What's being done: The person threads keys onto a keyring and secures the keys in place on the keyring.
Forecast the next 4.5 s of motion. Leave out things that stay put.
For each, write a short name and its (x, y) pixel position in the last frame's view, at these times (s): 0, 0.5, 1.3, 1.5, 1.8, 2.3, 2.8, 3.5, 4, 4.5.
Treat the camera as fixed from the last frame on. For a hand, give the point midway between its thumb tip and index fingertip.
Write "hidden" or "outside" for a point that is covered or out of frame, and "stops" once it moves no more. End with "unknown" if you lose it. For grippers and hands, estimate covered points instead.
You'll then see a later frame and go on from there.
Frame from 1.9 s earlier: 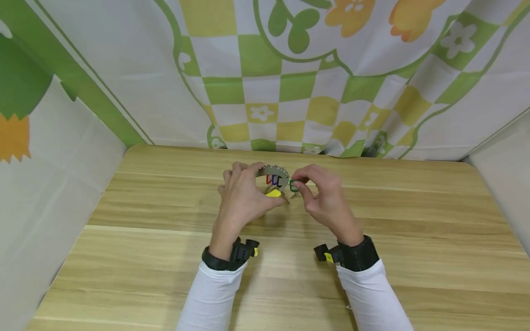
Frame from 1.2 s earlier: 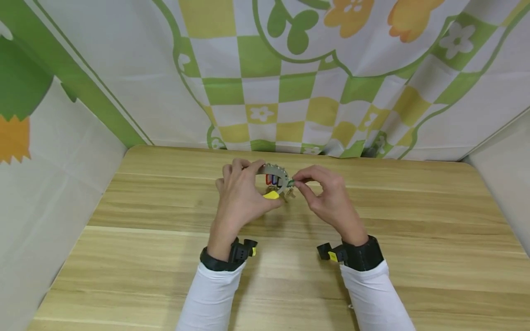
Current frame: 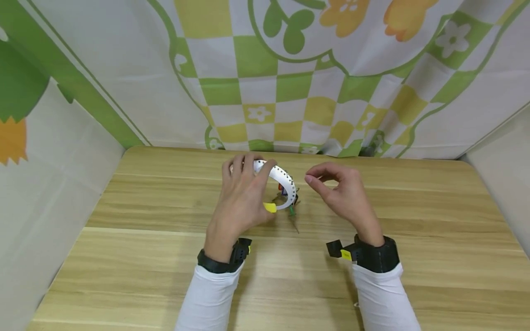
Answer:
metal key ring with yellow grip and tagged keys: (277, 188) (277, 187) (291, 197) (292, 196) (288, 187) (286, 181) (292, 165) (299, 161) (297, 166) (297, 179)
left hand: (267, 189) (265, 185) (278, 191) (276, 188) (263, 177) (263, 172) (265, 166) (266, 164) (270, 171) (271, 180)
right hand: (300, 178) (298, 175) (294, 182) (295, 182) (297, 179) (299, 174) (304, 168) (312, 164) (310, 170) (306, 185)

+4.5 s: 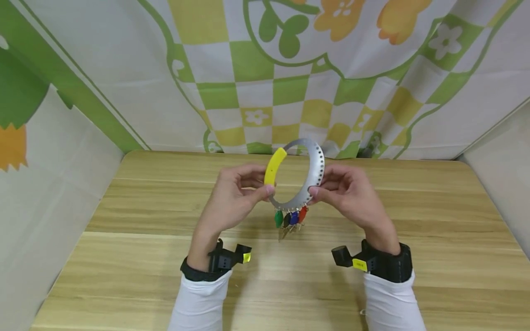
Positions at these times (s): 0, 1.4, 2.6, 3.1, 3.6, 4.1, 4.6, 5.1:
metal key ring with yellow grip and tagged keys: (294, 181) (286, 188) (283, 189) (283, 190) (283, 190) (284, 192) (284, 190) (283, 188)
right hand: (303, 187) (297, 182) stops

